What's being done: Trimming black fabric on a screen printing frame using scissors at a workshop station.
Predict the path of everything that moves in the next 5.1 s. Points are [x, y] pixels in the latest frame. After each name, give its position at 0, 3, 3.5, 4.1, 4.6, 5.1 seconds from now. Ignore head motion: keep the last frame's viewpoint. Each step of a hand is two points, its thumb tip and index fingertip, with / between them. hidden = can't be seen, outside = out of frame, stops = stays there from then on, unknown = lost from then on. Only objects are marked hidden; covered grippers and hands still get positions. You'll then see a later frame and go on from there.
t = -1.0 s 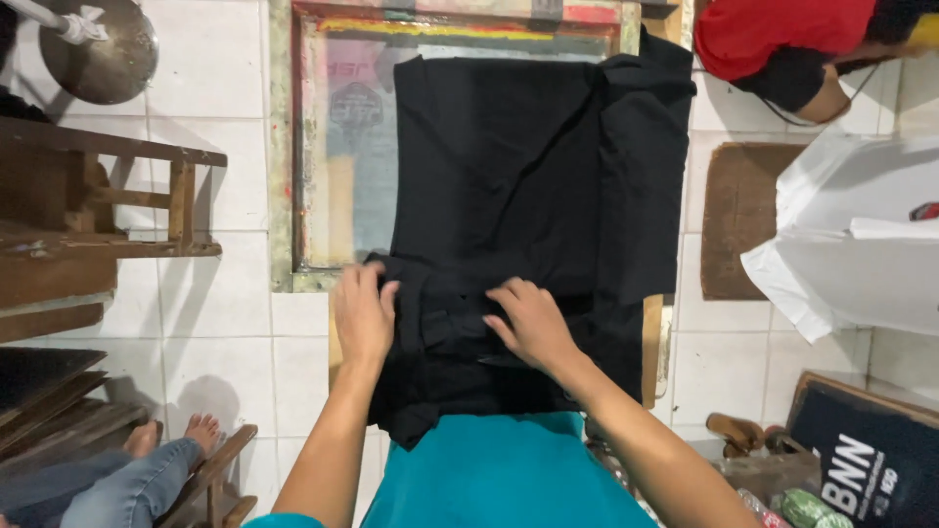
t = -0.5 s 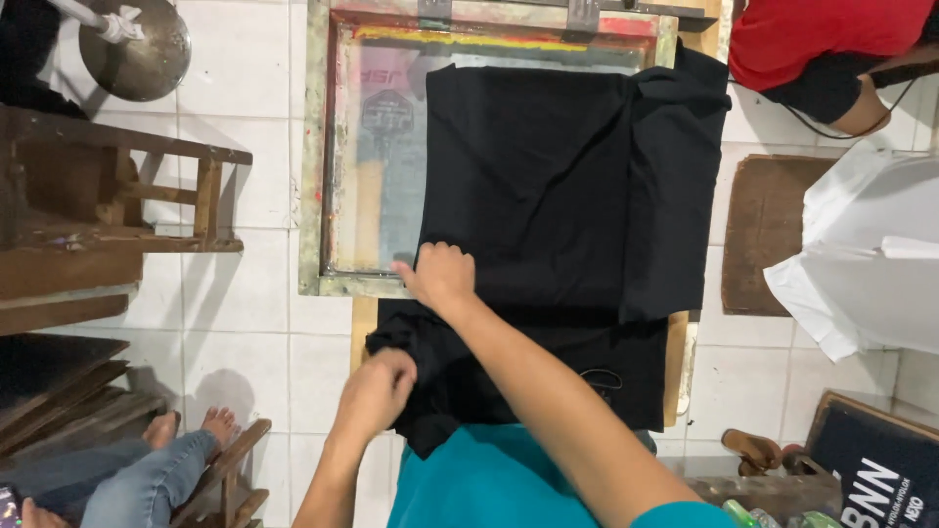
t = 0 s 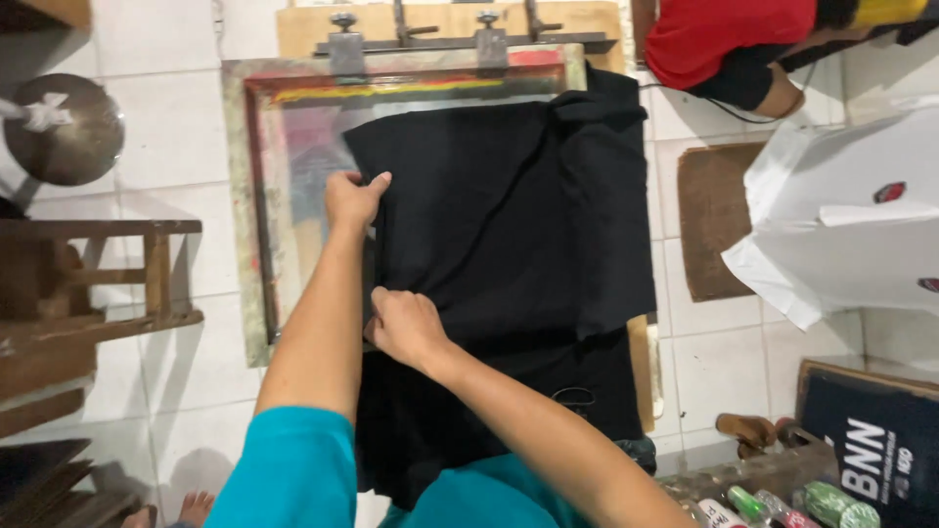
large black fabric piece: [506, 220] hidden [523, 302] [442, 282] [439, 210] [435, 209]

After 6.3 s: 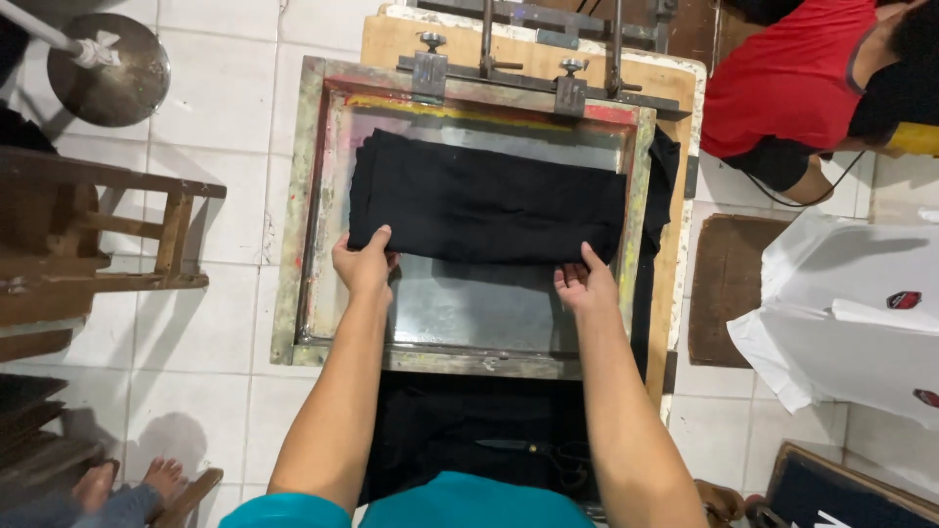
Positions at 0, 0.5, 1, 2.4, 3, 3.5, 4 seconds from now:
large black fabric piece: [487, 201] [447, 246] [429, 253] outside outside outside hidden
left hand: [390, 227]/[358, 234] [376, 268]/[350, 252] [394, 271]/[367, 249] outside outside outside outside
right hand: [583, 242]/[582, 256] [499, 256]/[510, 238] [457, 269]/[490, 254] outside outside outside unknown

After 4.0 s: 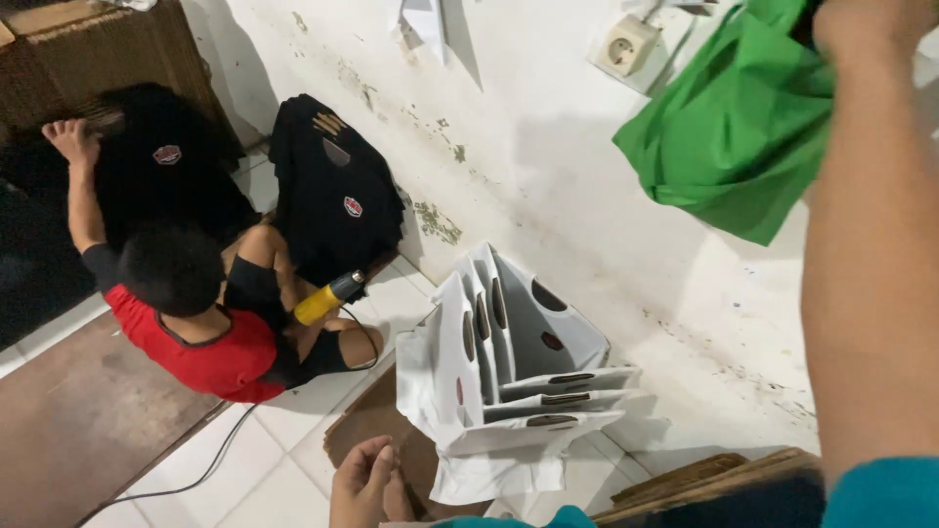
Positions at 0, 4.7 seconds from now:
left hand: [385, 450]/[390, 441] outside

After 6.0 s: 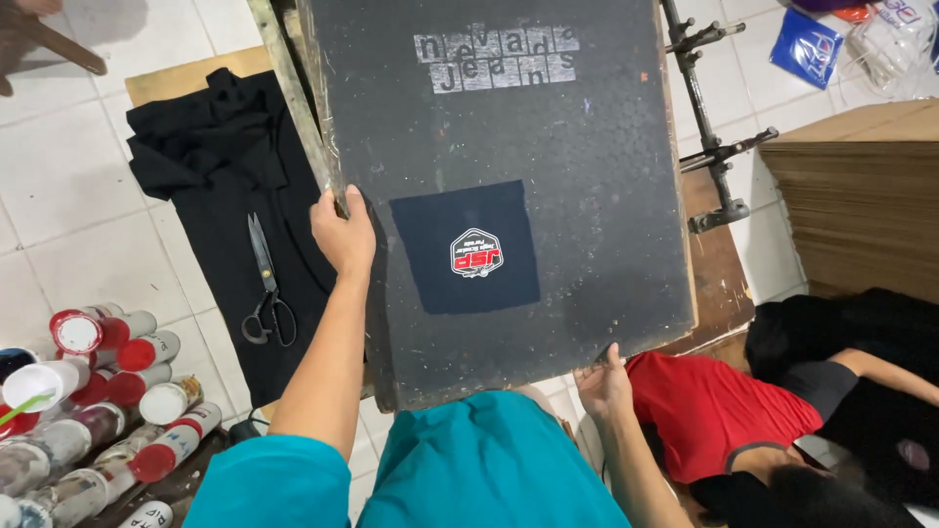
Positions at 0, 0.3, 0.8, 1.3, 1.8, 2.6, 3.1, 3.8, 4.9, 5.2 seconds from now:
small black fabric scrap: [202, 144] [202, 144] [202, 144] [202, 144] [202, 144] [202, 144] [202, 144] [205, 127] [206, 132] [72, 62]
left hand: [352, 192]/[342, 194] [433, 247]/[412, 206] [496, 291]/[468, 242] [529, 321]/[501, 275] [477, 316]/[462, 267] [459, 304]/[455, 251] [441, 305]/[437, 264] [231, 140]/[207, 137] [204, 110]/[199, 128] outside/[16, 11]
right hand: [614, 338]/[585, 339] [613, 332]/[584, 338] [600, 342]/[590, 355] [652, 354]/[643, 361] [615, 400]/[607, 413] [565, 464]/[560, 470] [555, 468]/[551, 474] [586, 463]/[582, 470] [572, 460]/[566, 468] [588, 481]/[581, 486]

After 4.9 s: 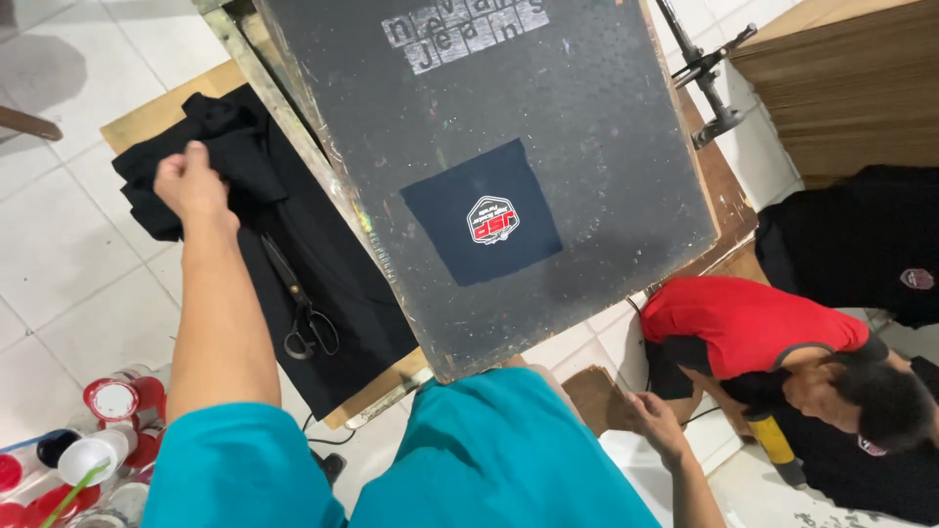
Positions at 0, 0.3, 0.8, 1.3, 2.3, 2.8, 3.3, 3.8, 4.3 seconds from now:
small black fabric scrap: [198, 164] [54, 121] [717, 304] [708, 316] [638, 235] [679, 150] [596, 169] [600, 165] [603, 158]
left hand: [190, 142]/[191, 162] outside [798, 214]/[805, 210] [583, 301]/[567, 312] [531, 286]/[531, 249] [531, 203]/[547, 188] [496, 99]/[440, 76] [514, 127]/[505, 87] [470, 93]/[462, 80]
right hand: [630, 394]/[626, 403] [649, 410]/[642, 417] [790, 315]/outside [821, 249]/[842, 243] [784, 179]/[779, 180] [819, 98]/[818, 132] [664, 154]/[697, 158] [661, 149]/[684, 165] [673, 138]/[694, 155]

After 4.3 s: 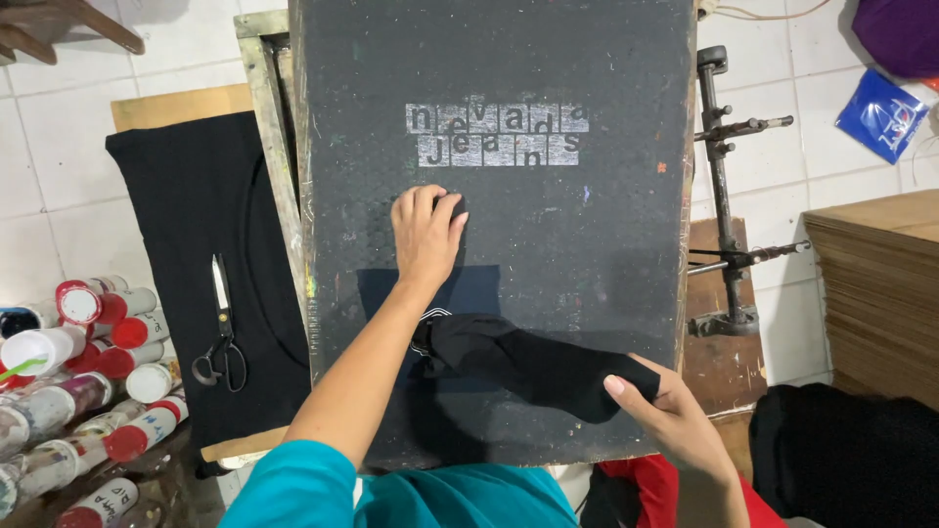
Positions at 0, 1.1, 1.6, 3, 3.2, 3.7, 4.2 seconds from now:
small black fabric scrap: [531, 364] [569, 343] [492, 271] [495, 309] [486, 311] [466, 265] [466, 265]
black-handled tailor scissors: [223, 326] [223, 326] [223, 326] [196, 342] [310, 391] outside [884, 500]
left hand: [459, 214]/[456, 198] [540, 417]/[554, 348] [441, 306]/[434, 306] [190, 318]/[179, 329] [222, 351]/[227, 330] outside [839, 488]/[860, 455]
right hand: [609, 379]/[625, 404] [617, 401]/[561, 382] [569, 335]/[543, 365] [566, 439]/[584, 451] [612, 470]/[615, 436] outside [866, 499]/[873, 503]

